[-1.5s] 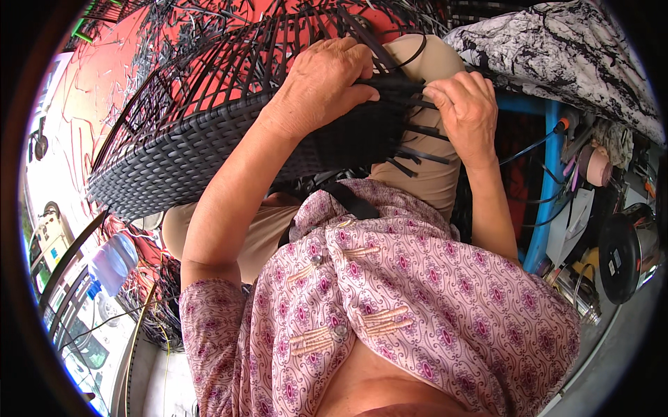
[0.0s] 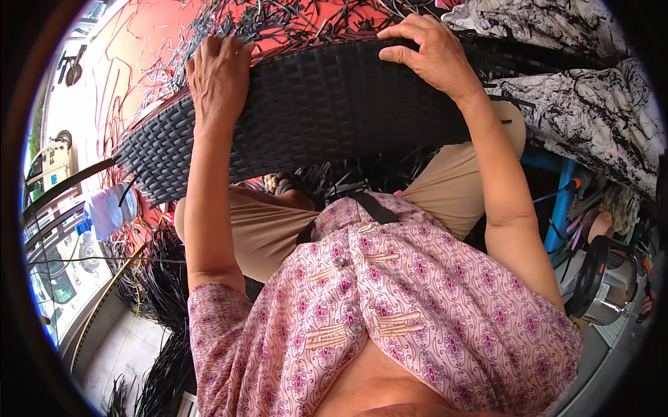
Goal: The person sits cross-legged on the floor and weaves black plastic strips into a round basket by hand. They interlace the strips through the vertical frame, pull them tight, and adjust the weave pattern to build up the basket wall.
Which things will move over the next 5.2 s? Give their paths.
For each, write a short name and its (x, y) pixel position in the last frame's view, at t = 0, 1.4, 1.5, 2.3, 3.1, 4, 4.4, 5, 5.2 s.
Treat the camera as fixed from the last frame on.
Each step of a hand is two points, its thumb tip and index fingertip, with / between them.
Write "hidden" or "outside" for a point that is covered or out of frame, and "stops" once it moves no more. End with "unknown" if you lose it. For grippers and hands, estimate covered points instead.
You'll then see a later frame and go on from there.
black woven basket frame: (318, 104) (318, 108) (318, 109) (301, 111) (302, 137) (282, 134) (280, 136) stops
left hand: (250, 49)/(249, 41) (369, 58)/(365, 32) (368, 58)/(366, 31) (318, 58)/(318, 35) (318, 83)/(314, 59) (288, 88)/(282, 60) (286, 89)/(277, 66) stops
right hand: (384, 53)/(387, 35) (391, 49)/(399, 28) (391, 49)/(400, 30) (364, 55)/(373, 31) (339, 89)/(340, 60) (301, 94)/(299, 55) (295, 94)/(298, 62) (304, 86)/(301, 65) (306, 91)/(301, 72)

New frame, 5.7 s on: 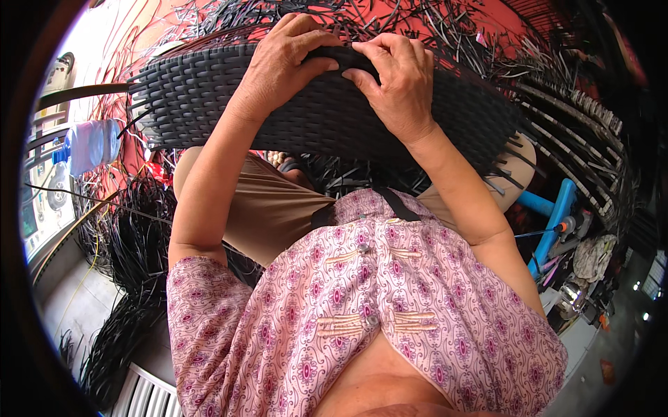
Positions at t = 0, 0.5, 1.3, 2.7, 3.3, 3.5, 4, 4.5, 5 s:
black woven basket frame: (326, 106) (309, 104) (295, 103) (270, 99) (298, 68) (338, 81) (373, 106) (355, 106) (350, 107)
left hand: (332, 65)/(337, 39) (293, 62)/(299, 34) (254, 61)/(259, 34) (200, 59)/(200, 36) (229, 32)/(217, 19) (290, 49)/(266, 38) (255, 100)/(253, 84) (227, 97)/(226, 95) (233, 106)/(237, 111)
right hand: (349, 72)/(356, 45) (314, 70)/(318, 36) (281, 69)/(283, 32) (229, 64)/(230, 34) (269, 33)/(275, 6) (331, 41)/(335, 19) (350, 98)/(346, 66) (305, 112)/(303, 85) (279, 124)/(278, 97)

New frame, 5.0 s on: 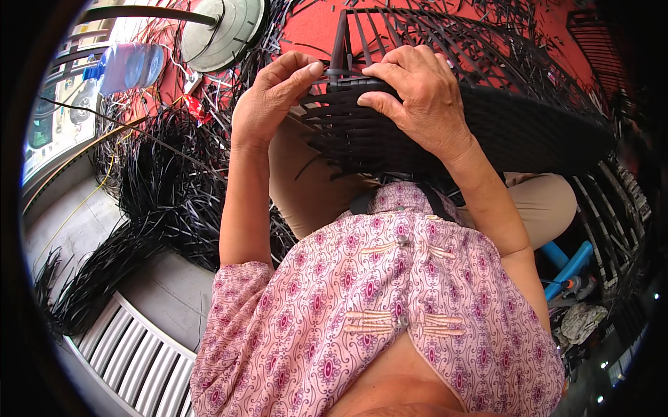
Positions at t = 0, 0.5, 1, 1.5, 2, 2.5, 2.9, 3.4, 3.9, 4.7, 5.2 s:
black woven basket frame: (444, 113) (435, 110) (449, 119) (458, 131) (464, 132) (469, 136) (480, 139) (485, 138) (506, 123) (471, 10) (467, 44)
left hand: (318, 66)/(319, 71) (319, 86)/(317, 74) (318, 97)/(318, 82) (318, 101)/(318, 83) (314, 105)/(311, 88) (454, 116)/(462, 88) (451, 114)/(466, 90) (444, 118)/(462, 96) (446, 85)/(458, 63) outside outside
right hand: (365, 102)/(373, 74) (368, 100)/(379, 83) (419, 108)/(431, 80) (425, 108)/(435, 89) (466, 113)/(476, 91) (470, 109)/(482, 99) (485, 116)/(508, 92) (483, 117)/(496, 100) (459, 94)/(470, 75) outside outside

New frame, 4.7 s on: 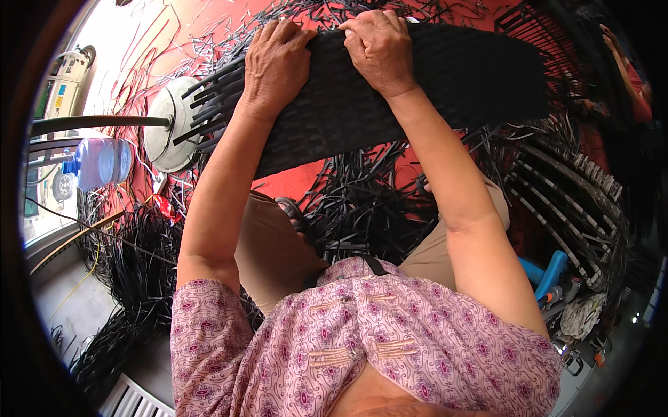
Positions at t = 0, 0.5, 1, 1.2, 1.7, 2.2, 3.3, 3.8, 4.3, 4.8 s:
black woven basket frame: (365, 92) (363, 135) (363, 195) (354, 202) (348, 208) (345, 210) (357, 214) (365, 215) (368, 218) (368, 201)
left hand: (301, 49)/(314, 31) (331, 80)/(316, 73) (278, 188)/(266, 159) (237, 170)/(246, 164) (244, 194)/(251, 180) (244, 199)/(250, 189) (254, 210)/(247, 189) (319, 207)/(317, 184) (316, 213)/(319, 202) (314, 179)/(302, 146)
right hand: (348, 32)/(346, 29) (344, 79)/(354, 55) (367, 165)/(372, 139) (351, 183)/(349, 155) (288, 210)/(294, 180) (290, 210)/(297, 188) (335, 202)/(336, 176) (331, 203)/(335, 184) (331, 207)/(333, 187) (358, 166)/(364, 140)

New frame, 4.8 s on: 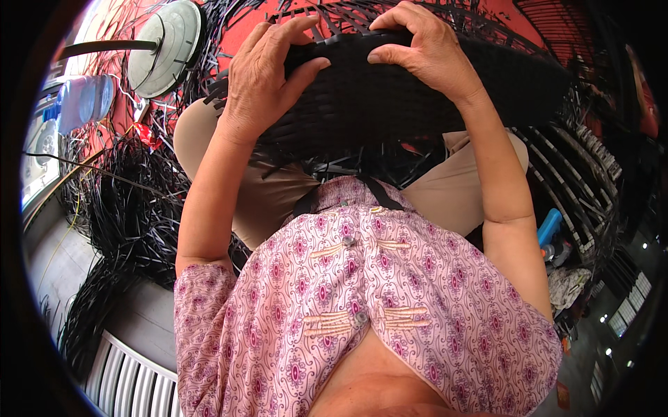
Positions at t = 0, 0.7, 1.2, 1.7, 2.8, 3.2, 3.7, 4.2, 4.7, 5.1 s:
black woven basket frame: (384, 92) (392, 73) (397, 61) (328, 64) (323, 93) (322, 95) (324, 98) (340, 97) (344, 104) (352, 106)
left hand: (325, 61)/(320, 17) (350, 31)/(365, 2) (361, 7)/outside outside (273, 34)/outside (267, 39)/outside (267, 41)/outside (311, 21)/outside (308, 43)/(320, 11) (344, 35)/(365, 7)
right hand: (375, 56)/(385, 31) (362, 31)/(387, 10) (458, 11)/(471, 8) (366, 17)/(406, 22) (301, 20)/(306, 22) (302, 24)/(312, 18) (334, 30)/(338, 9) (344, 23)/(349, 33) (352, 39)/(365, 43) (389, 39)/(387, 45)

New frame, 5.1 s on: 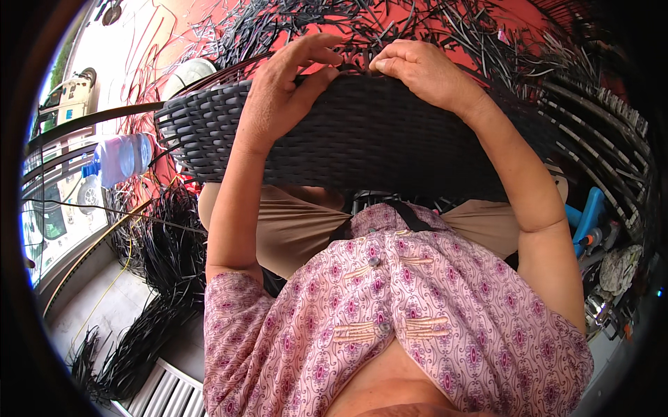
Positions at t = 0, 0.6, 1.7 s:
black woven basket frame: (357, 133) (364, 134) (383, 140)
left hand: (330, 72)/(338, 41) (353, 76)/(363, 49) (387, 83)/(396, 57)
right hand: (373, 62)/(378, 67) (376, 71)/(380, 79) (405, 78)/(412, 87)

